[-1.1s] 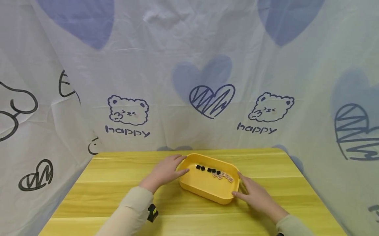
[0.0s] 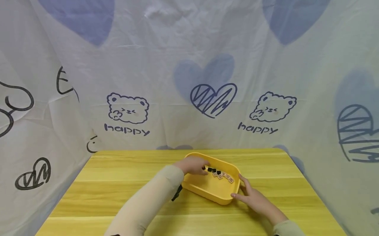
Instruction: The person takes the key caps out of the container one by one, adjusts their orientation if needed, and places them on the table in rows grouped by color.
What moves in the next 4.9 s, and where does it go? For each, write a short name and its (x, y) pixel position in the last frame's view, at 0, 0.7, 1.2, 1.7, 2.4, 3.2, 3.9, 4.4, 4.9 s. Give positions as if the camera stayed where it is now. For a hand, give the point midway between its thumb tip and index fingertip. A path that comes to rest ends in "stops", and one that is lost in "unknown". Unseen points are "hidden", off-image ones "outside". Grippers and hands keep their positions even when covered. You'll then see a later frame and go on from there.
black keycap: hidden (199, 167) (198, 173) (200, 179) (200, 178) (194, 193) (200, 208) stops
left hand: (207, 168) (201, 167) (199, 173) (198, 179) (201, 177) (194, 190) (198, 204) stops

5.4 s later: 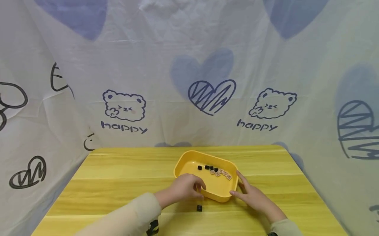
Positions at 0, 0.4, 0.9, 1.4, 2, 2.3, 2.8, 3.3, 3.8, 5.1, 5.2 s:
black keycap: (200, 168) (200, 168) (200, 168) (200, 168) (201, 173) (201, 175) (198, 172) (199, 177) (200, 184) (193, 205) (193, 206)
left hand: (202, 190) (201, 176) (201, 168) (200, 168) (200, 174) (201, 176) (199, 173) (200, 176) (201, 184) (193, 203) (193, 203)

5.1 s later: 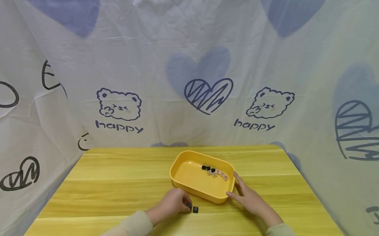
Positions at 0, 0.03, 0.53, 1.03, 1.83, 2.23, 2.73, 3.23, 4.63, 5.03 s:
left hand: (189, 204) (189, 204) (191, 206) (191, 206) (192, 206) (194, 202) (201, 183) (203, 173) stops

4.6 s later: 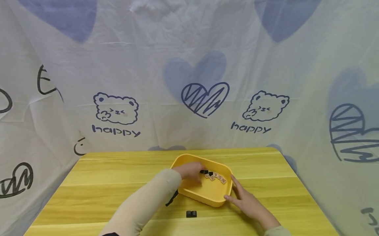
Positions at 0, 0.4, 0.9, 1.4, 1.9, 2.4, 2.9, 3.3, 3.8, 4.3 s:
black keycap: (203, 172) (200, 175) (199, 181) (199, 181) (197, 182) (193, 187) (186, 196) (184, 206) (182, 213) (182, 212)
left hand: (202, 174) (201, 176) (198, 179) (199, 180) (196, 180) (192, 184) (186, 194) (184, 204) (182, 210) (182, 209)

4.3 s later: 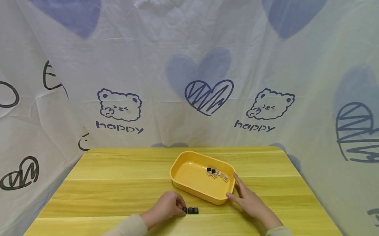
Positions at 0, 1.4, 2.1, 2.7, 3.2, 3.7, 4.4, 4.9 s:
black keycap: (208, 169) (208, 169) (208, 169) (208, 169) (209, 170) (207, 172) (203, 180) (201, 181)
pink keycap: (210, 173) (210, 173) (210, 173) (210, 173) (210, 173) (210, 175) (209, 181) (209, 181)
left hand: (184, 207) (192, 195) (203, 176) (206, 171) (208, 170) (208, 173) (204, 178) (201, 179)

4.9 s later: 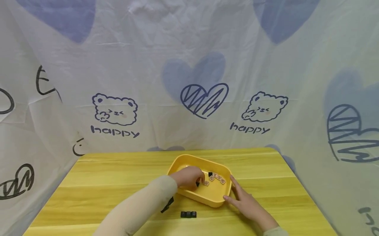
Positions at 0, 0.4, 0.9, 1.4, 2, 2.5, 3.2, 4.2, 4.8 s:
black keycap: (198, 184) (198, 182) (194, 186) (187, 190) (177, 204) (176, 212) (177, 213) stops
left hand: (198, 182) (199, 181) (196, 183) (187, 188) (177, 200) (175, 209) (176, 210) (185, 199) (199, 183)

